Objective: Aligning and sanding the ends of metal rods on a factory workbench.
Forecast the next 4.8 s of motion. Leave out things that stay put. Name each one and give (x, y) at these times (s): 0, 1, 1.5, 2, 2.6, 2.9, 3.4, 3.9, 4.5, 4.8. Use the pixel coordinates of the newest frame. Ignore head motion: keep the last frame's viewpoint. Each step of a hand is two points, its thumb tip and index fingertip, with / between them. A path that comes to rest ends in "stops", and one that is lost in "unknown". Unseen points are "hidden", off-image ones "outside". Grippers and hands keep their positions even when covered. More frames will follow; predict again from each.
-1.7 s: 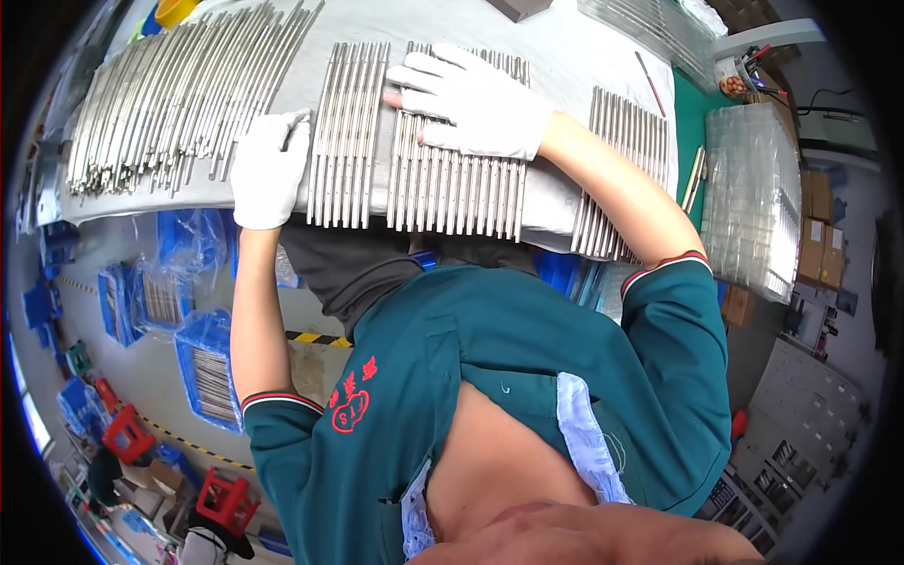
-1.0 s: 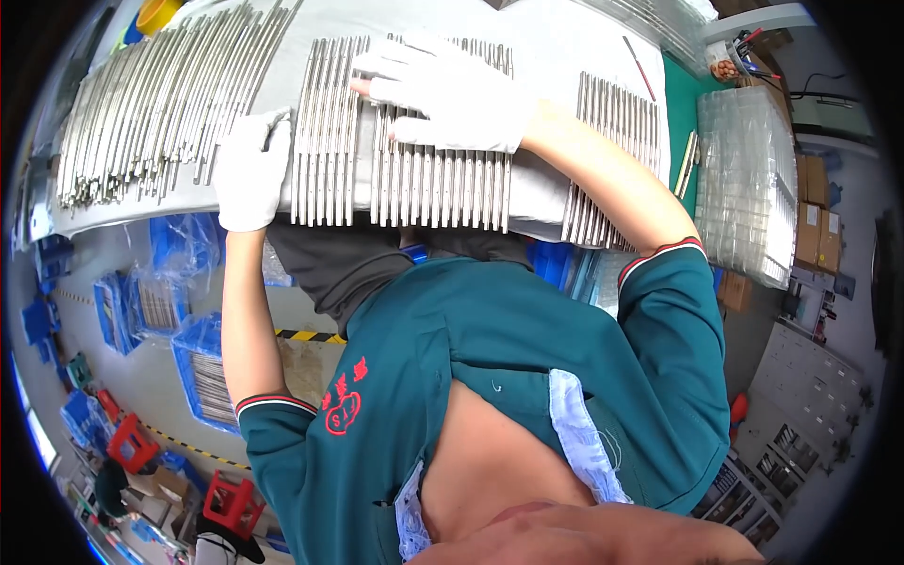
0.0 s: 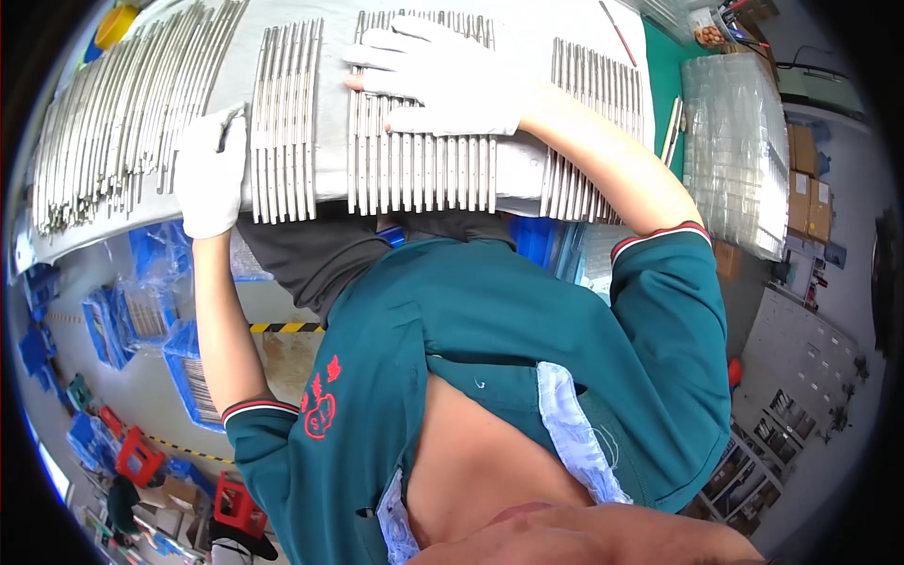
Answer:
wide row of metal rods: (422, 119) (421, 117) (440, 114) (438, 115) (459, 111) (473, 109) (484, 109) stops
small batch of metal rods: (285, 120) (285, 120) (285, 120) (285, 120) (285, 120) (285, 120) (285, 120) (303, 119) (318, 119) (315, 120)
left hand: (238, 122)/(232, 108) (242, 124)/(237, 109) (243, 121)/(235, 112) (239, 121)/(232, 108) (253, 117)/(245, 105) (256, 120)/(246, 104) (245, 112)/(239, 93) (237, 112)/(220, 93) stops
right hand: (380, 126)/(347, 73) (370, 124)/(330, 76) (405, 124)/(368, 80) (398, 126)/(361, 79) (428, 121)/(392, 66) (453, 126)/(418, 77) (341, 101)/(303, 57) (262, 118)/(234, 86) (287, 114)/(258, 87) (284, 117)/(255, 87)

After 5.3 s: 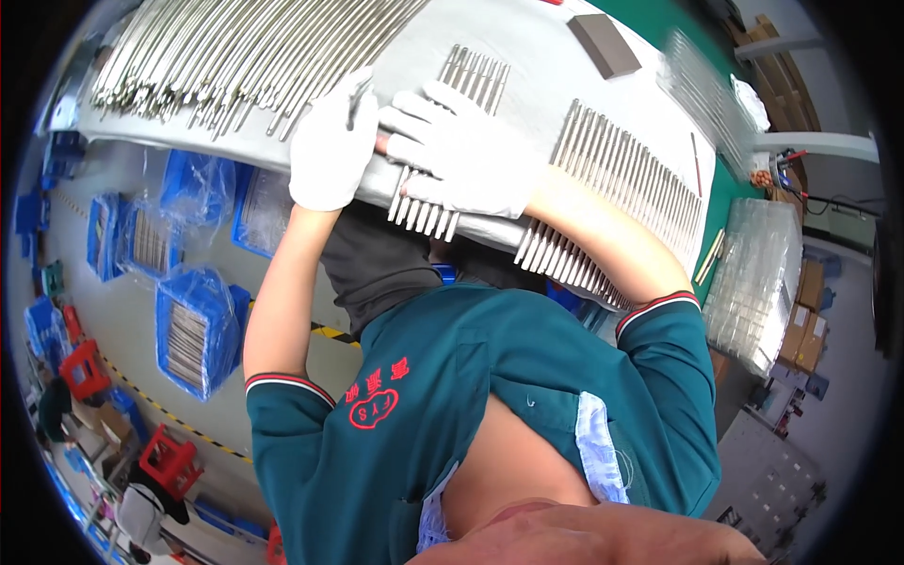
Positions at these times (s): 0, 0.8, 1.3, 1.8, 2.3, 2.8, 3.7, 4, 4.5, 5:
small batch of metal rods: (449, 141) (466, 145) (468, 148) (466, 148) (474, 151) (482, 154) (507, 148) stops
left hand: (371, 101)/(366, 72) (363, 99)/(358, 74) (370, 95)/(368, 70) (371, 98)/(371, 69) (373, 98)/(372, 72) (378, 96)/(377, 72) (383, 77)/(380, 53) (381, 65)/(377, 51) (378, 67)/(373, 52) (376, 78)/(373, 57)
right hand: (404, 184)/(381, 133) (434, 197)/(405, 142) (414, 134)/(394, 83) (413, 141)/(388, 92) (430, 147)/(411, 98) (444, 150)/(421, 102) (518, 159)/(507, 112) (523, 160)/(518, 112) (523, 168)/(521, 124) (515, 182)/(512, 130)

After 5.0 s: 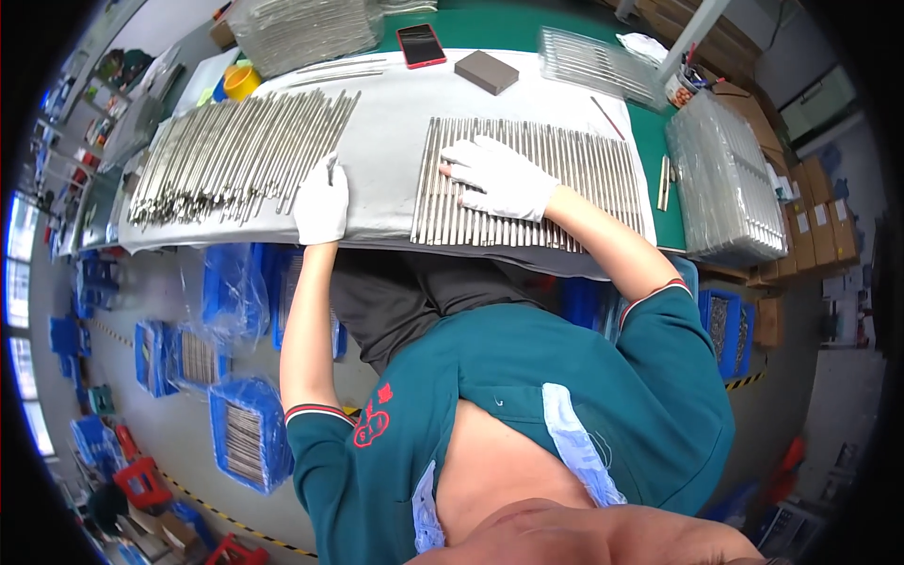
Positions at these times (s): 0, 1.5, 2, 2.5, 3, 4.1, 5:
wide row of metal rods: (525, 184) (535, 189) (526, 188) (531, 189) (501, 185) stops
left hand: (339, 166)/(334, 153) (330, 163)/(327, 154) (334, 164)/(327, 157) (508, 187)/(502, 150) (448, 181)/(441, 147) (446, 180)/(439, 152) (448, 173)/(439, 147)
right hand: (460, 200)/(445, 167) (502, 203)/(491, 159) (568, 199)/(566, 160) (556, 212)/(545, 168) (520, 193)/(509, 146) (624, 118)/(637, 130) (628, 138)/(643, 149)

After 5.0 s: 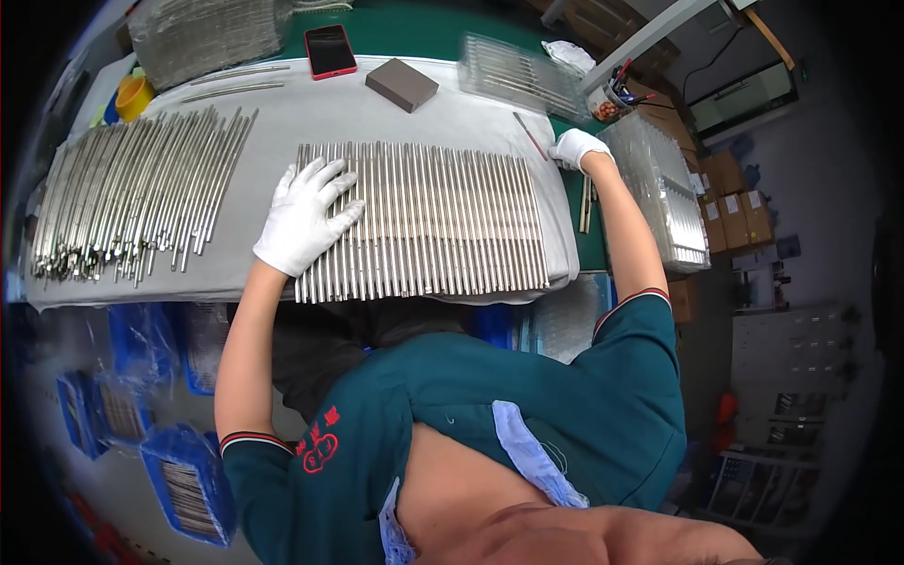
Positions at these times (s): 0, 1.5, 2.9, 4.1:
dark sanding block: (401, 85) (399, 84) (479, 114) (474, 135)
left hand: (357, 207)/(346, 174) (326, 178)/(319, 162) (425, 302)/(445, 261) (429, 310)/(449, 267)
right hand: (546, 152)/(560, 162) (400, 104)/(418, 68) (496, 124)/(510, 91) (488, 146)/(495, 101)

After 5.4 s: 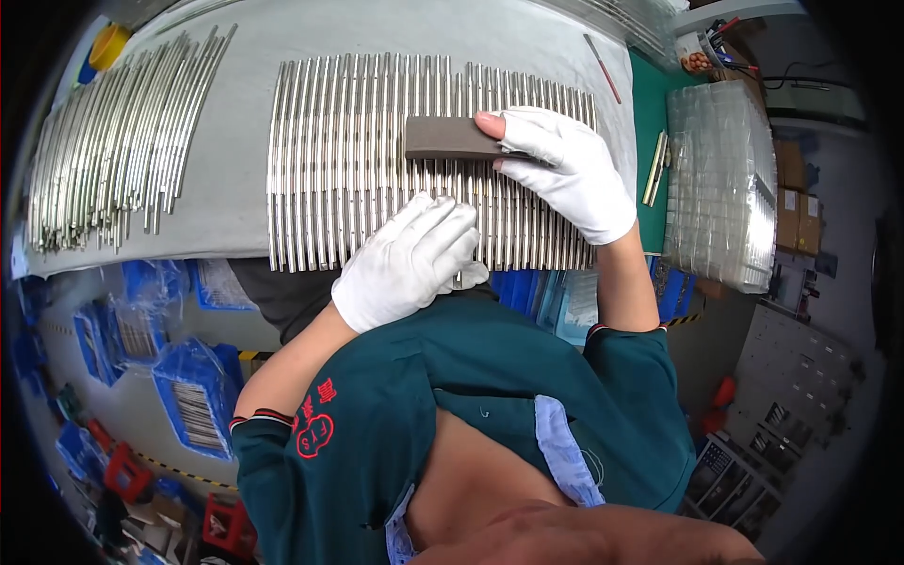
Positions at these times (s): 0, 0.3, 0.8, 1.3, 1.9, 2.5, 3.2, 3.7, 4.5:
dark sanding block: (459, 138) (467, 136) (542, 137) (482, 131) (543, 133) (460, 138) (557, 135) (496, 130) (503, 134)
left hand: (458, 265)/(467, 232) (464, 270)/(469, 233) (475, 272)/(469, 232) (461, 265)/(470, 232) (462, 269)/(476, 232) (471, 282)/(482, 242) (469, 277)/(471, 242) stops
right hand: (499, 172)/(478, 122) (518, 161)/(497, 117) (560, 169)/(562, 107) (525, 155)/(503, 106) (562, 166)/(566, 109) (504, 162)/(481, 111) (577, 166)/(579, 110) (521, 154)/(497, 105) (532, 158)/(514, 108)

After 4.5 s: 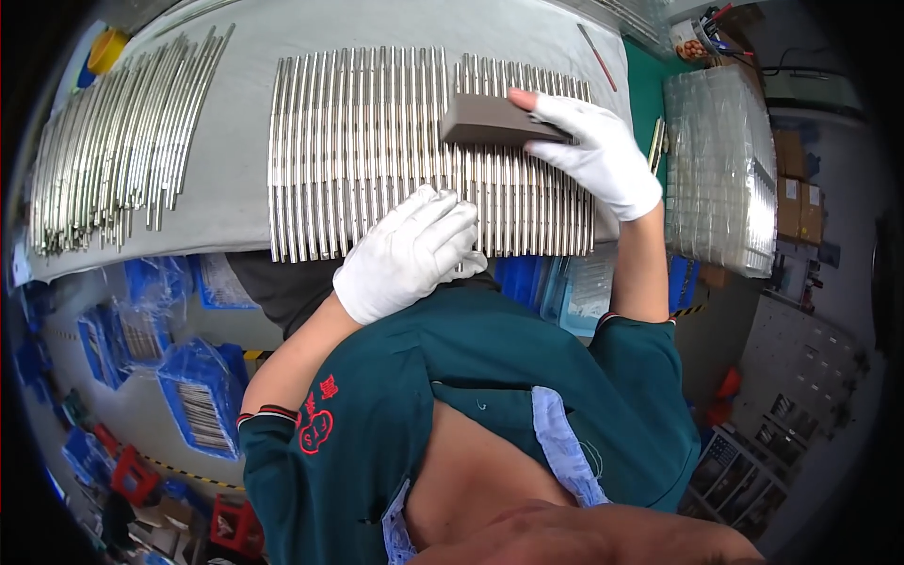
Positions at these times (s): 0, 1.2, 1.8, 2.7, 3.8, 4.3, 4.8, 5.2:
dark sanding block: (499, 121) (613, 66) (608, 64) (490, 111) (469, 112) (480, 113) (544, 114) (557, 107)
left hand: (466, 264)/(470, 229) (462, 265)/(482, 225) (455, 252)/(475, 206) (472, 265)/(477, 221) (476, 263)/(474, 223) (475, 262)/(470, 223) (470, 258)/(469, 220) (475, 262)/(476, 196)
right hand: (529, 145)/(509, 95) (608, 93)/(651, 66) (604, 88)/(644, 61) (516, 139)/(498, 84) (510, 138)/(487, 85) (513, 138)/(491, 85) (568, 143)/(565, 85) (570, 135)/(580, 83)

